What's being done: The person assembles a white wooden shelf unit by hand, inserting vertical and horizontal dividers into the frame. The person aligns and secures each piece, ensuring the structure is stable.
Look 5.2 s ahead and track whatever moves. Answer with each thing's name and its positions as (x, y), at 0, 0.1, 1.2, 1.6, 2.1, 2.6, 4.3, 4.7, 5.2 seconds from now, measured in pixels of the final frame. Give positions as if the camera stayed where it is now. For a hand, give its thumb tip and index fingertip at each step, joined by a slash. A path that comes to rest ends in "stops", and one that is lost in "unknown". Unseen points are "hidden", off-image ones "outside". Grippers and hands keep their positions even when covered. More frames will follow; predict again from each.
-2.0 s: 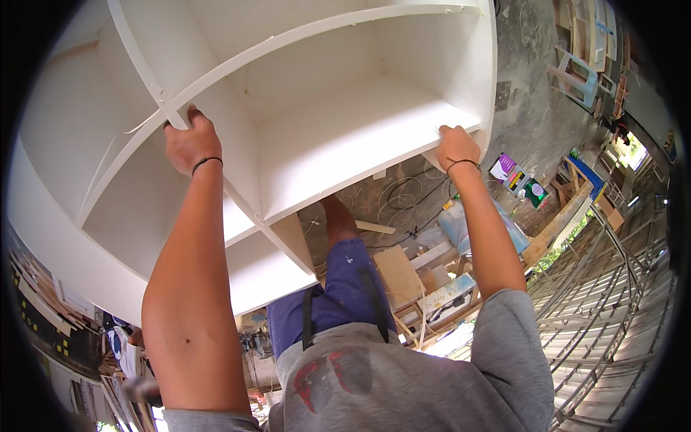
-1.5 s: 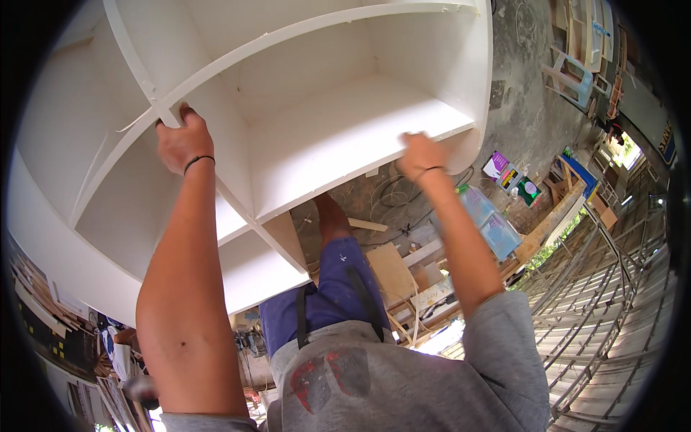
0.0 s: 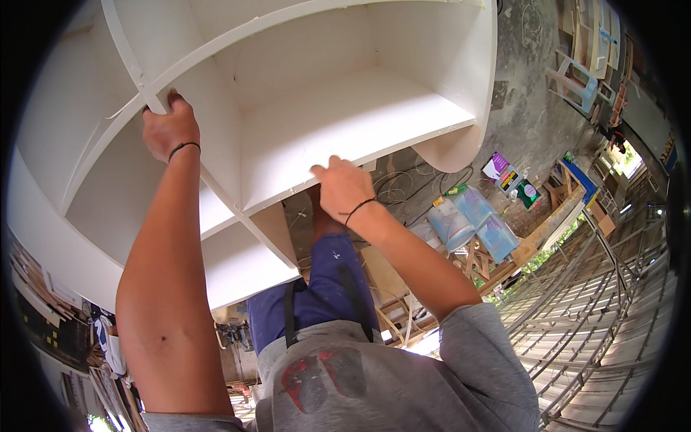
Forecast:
small metal scraper blade: hidden hidden (401, 139) (381, 142) (353, 148) (326, 156) (483, 111) (474, 114) (475, 115)
left hand: (176, 90)/(164, 109) (177, 88)/(162, 105) (181, 84)/(170, 98) (183, 83)/(169, 95) (182, 85)/(172, 99) (181, 82)/(166, 96) (171, 86)/(157, 102) stops
right hand: (326, 185)/(316, 172) (380, 151)/(374, 137) (405, 155)/(403, 138) (374, 157)/(371, 140) (356, 167)/(349, 150) (332, 167)/(331, 158) (487, 122)/(482, 113) stops

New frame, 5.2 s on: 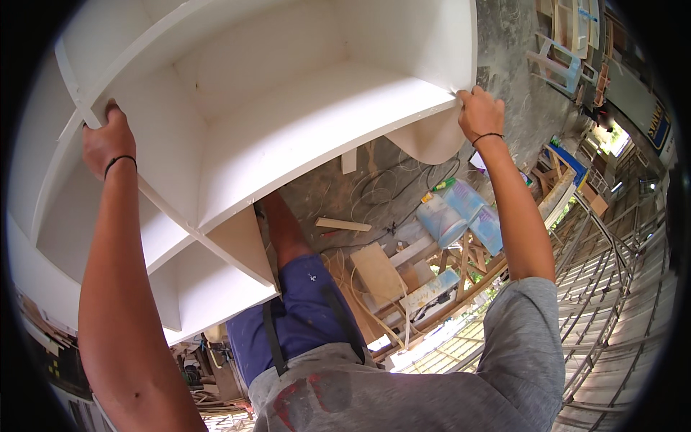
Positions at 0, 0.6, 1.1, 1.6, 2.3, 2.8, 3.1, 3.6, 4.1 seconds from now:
small metal scraper blade: (457, 95) (445, 100) (444, 100) (464, 104) (446, 102) (325, 144) (239, 186) (325, 84) (319, 80)
left hand: (112, 101)/(102, 120) (112, 100)/(99, 118) (110, 103)/(97, 118) (110, 103)/(96, 118) (112, 99)/(97, 116) (114, 99)/(99, 116) (118, 97)/(108, 110) (112, 93)/(91, 102) (87, 83)/(92, 71)
right hand: (468, 106)/(460, 95) (462, 106)/(451, 98) (450, 114)/(444, 105) (469, 114)/(466, 106) (443, 107)/(445, 106) (380, 133)/(377, 122) (260, 192)/(265, 195) (326, 92)/(328, 76) (319, 91)/(320, 78)

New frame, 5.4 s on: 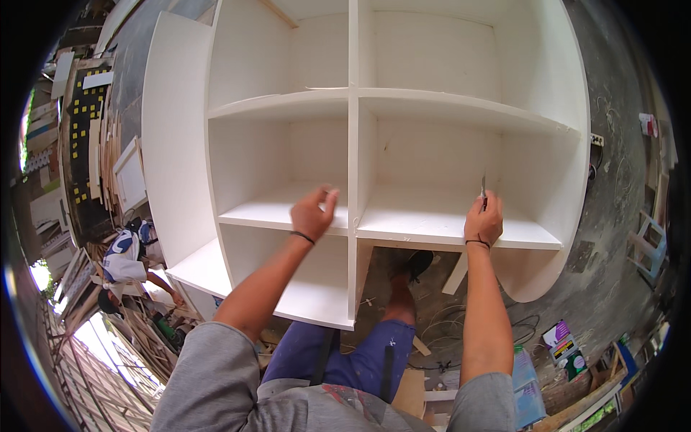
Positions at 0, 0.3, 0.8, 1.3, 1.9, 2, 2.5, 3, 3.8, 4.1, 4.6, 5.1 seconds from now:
small metal scraper blade: (484, 191) (477, 191) (355, 89) (340, 167) hidden hidden hidden (335, 235) (336, 154) (334, 229) (337, 221) hidden
left hand: (333, 192)/(324, 187) (303, 183)/(297, 193) (297, 181)/(294, 190) (297, 180)/(294, 190) (296, 177)/(291, 186) stops
right hand: (480, 198)/(485, 192) (471, 189)/(474, 179) (367, 102)/(360, 94) (362, 170)/(351, 169) (360, 122)/(356, 122) (356, 132)/(354, 131) (360, 206)/(354, 205) (353, 226)/(349, 226) (352, 168)/(348, 165) (354, 226)/(350, 224) (357, 220)/(350, 219) (351, 207)/(346, 206)

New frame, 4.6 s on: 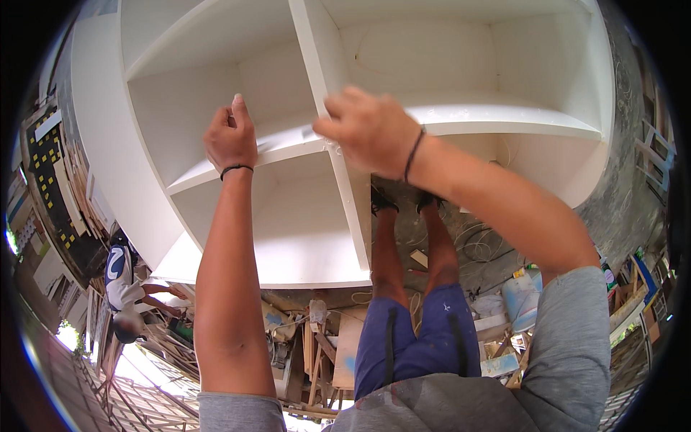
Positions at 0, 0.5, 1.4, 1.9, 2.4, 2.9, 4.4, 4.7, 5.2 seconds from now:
small metal scraper blade: (309, 132) hidden hidden hidden (301, 13) (300, 3) (298, 8) hidden hidden
right hand: (338, 124)/(327, 123) (325, 105)/(316, 105) (325, 97)/(320, 96) (326, 59)/(318, 57) (319, 36)/(311, 31) (317, 33)/(311, 28) (317, 25)/(310, 19) (330, 79)/(319, 73) (318, 51)/(308, 46)

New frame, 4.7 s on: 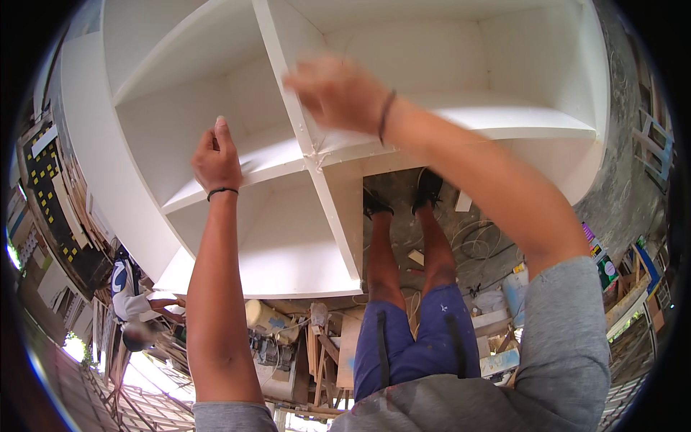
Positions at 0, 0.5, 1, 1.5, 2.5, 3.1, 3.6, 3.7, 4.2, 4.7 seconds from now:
small metal scraper blade: hidden hidden hidden (513, 50) (409, 10) outside stops
left hand: (224, 118)/(227, 138) (223, 118)/(227, 137) (220, 118)/(222, 133) (258, 73)/(284, 56) (234, 133)/(240, 149) (241, 138)/(246, 146) stops
right hand: (307, 97)/(296, 93) (293, 71)/(283, 66) (350, 85)/(342, 80) (505, 57)/(508, 53) (412, 32)/(407, 17) outside (295, 33)/(270, 27) outside (298, 36)/(276, 36) outside

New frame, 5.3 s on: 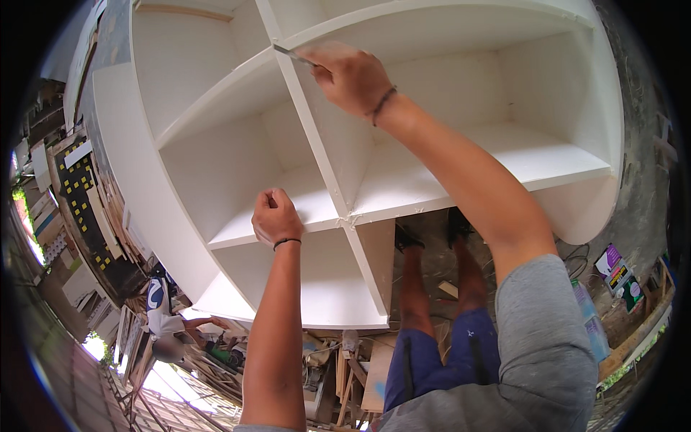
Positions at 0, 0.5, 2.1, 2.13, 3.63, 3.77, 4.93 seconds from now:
small metal scraper blade: (290, 54) hidden (303, 49) (299, 47) (295, 88) (298, 60) (308, 100)
right hand: (319, 69)/(304, 63) (329, 118)/(313, 117) (326, 62)/(311, 51) (319, 60)/(305, 51) (314, 82)/(300, 77) (313, 73)/(300, 66) (320, 95)/(305, 87)

